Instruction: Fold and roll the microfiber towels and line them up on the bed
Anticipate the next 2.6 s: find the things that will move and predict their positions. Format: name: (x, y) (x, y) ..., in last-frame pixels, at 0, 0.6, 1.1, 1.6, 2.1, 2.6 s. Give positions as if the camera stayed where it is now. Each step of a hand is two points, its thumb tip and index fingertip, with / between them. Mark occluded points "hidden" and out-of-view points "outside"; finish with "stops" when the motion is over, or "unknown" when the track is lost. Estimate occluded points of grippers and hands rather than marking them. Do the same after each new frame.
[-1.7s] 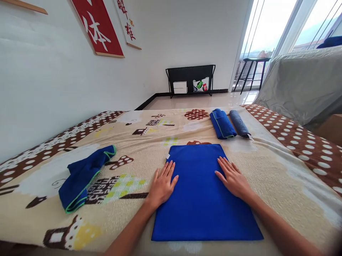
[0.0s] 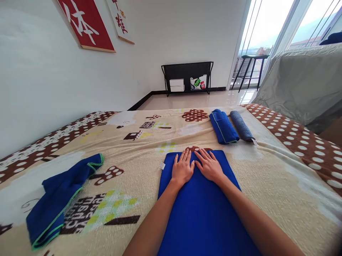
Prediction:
left hand: (193, 162)/(190, 152) (203, 196)/(201, 177) outside outside outside outside
right hand: (199, 162)/(197, 152) (212, 194)/(205, 176) outside outside outside/(272, 253) outside/(264, 255)

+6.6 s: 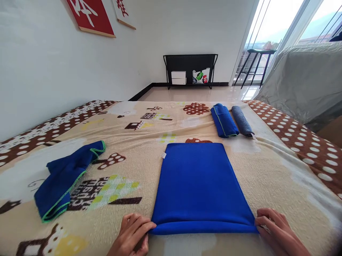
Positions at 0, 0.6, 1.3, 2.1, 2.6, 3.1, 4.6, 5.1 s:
blue microfiber towel with white tag: (200, 187) (200, 184) (200, 183) (199, 183) (199, 182) (199, 183) (199, 194) (201, 193)
left hand: (145, 234)/(156, 230) (180, 219)/(187, 213) (185, 223)/(188, 204) (172, 211)/(178, 190) (167, 203)/(170, 184) (176, 192)/(176, 174) (179, 229)/(189, 215) (170, 232)/(177, 210)
right hand: (259, 232)/(255, 226) (228, 223)/(220, 219) (218, 226)/(214, 205) (217, 212)/(219, 189) (226, 204)/(229, 182) (219, 193)/(222, 173) (231, 227)/(220, 216) (232, 233)/(227, 212)

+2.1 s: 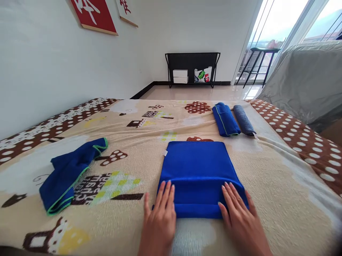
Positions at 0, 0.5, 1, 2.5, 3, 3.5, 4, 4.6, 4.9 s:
blue microfiber towel with white tag: (200, 180) (200, 179) (199, 180) (200, 190) (201, 190) (202, 188) stops
left hand: (173, 206)/(179, 186) (168, 198)/(171, 180) (177, 188)/(177, 171) (180, 223)/(189, 210) (171, 226)/(178, 205) (169, 217)/(173, 197) (163, 205)/(165, 187) (169, 192)/(169, 176) (195, 189)/(198, 173)
right hand: (217, 208)/(220, 186) (226, 200)/(230, 179) (220, 189)/(222, 171) (231, 223)/(221, 211) (232, 228)/(227, 208) (231, 216)/(232, 195) (235, 205)/(233, 185) (227, 190)/(228, 173) (205, 187)/(200, 173)

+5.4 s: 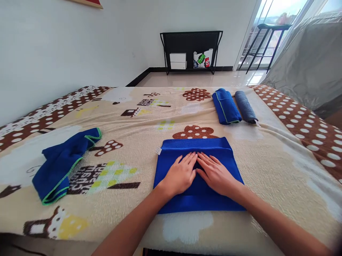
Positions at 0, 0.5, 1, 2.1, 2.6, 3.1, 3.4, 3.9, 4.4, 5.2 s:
left hand: (195, 170)/(199, 157) (192, 166)/(196, 153) (185, 157)/(189, 146) (179, 148)/(181, 139) (189, 145)/(192, 139) (193, 141)/(197, 137) (189, 141)/(193, 138) (191, 144)/(197, 134) (192, 149)/(197, 139) (150, 219)/(163, 206)
right hand: (199, 170)/(196, 157) (200, 163)/(197, 151) (201, 158)/(200, 146) (214, 148)/(212, 137) (203, 146)/(200, 138) (201, 148)/(196, 140) (204, 144)/(201, 139) (206, 145)/(202, 135) (206, 148)/(201, 138) (243, 215)/(234, 200)

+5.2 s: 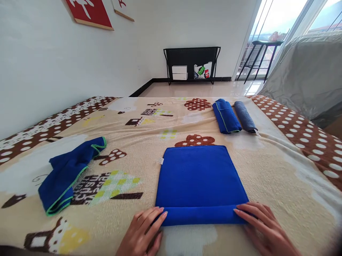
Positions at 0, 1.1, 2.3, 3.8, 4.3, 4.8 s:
blue microfiber towel with white tag: (200, 186) (200, 192) (198, 191) (198, 179) (197, 178) (198, 176)
left hand: (153, 232)/(166, 218) (192, 232)/(202, 218) (171, 206)/(170, 187) (182, 191)/(183, 175) (179, 182)/(178, 169) (189, 174)/(191, 160)
right hand: (248, 228)/(237, 212) (219, 232)/(202, 218) (230, 204)/(229, 184) (216, 189)/(214, 173) (218, 178)/(218, 166) (202, 172)/(198, 161)

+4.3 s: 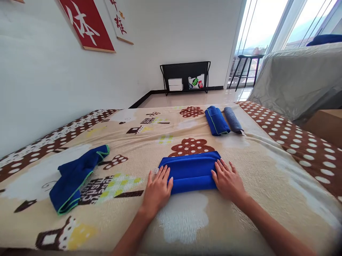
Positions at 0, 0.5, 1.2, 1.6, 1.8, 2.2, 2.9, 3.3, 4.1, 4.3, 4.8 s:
blue microfiber towel with white tag: (191, 174) (193, 172) (191, 174) (194, 171) (191, 170) (193, 172) (192, 172) (191, 170) (190, 162) stops
left hand: (176, 177)/(175, 167) (184, 171)/(186, 159) (167, 166)/(166, 157) (183, 159)/(191, 153) (178, 159)/(184, 152) (175, 155)/(172, 156) (181, 166)/(186, 155) (160, 195)/(169, 182) (185, 173)/(192, 164) (177, 173)/(179, 159) (183, 171)/(184, 158)
right hand: (210, 172)/(210, 163) (196, 169)/(192, 159) (212, 163)/(210, 152) (193, 162)/(186, 152) (198, 162)/(192, 151) (210, 152)/(211, 153) (205, 164)/(199, 153) (228, 188)/(218, 177) (203, 172)/(192, 164) (207, 173)/(202, 158) (202, 170)/(199, 158)

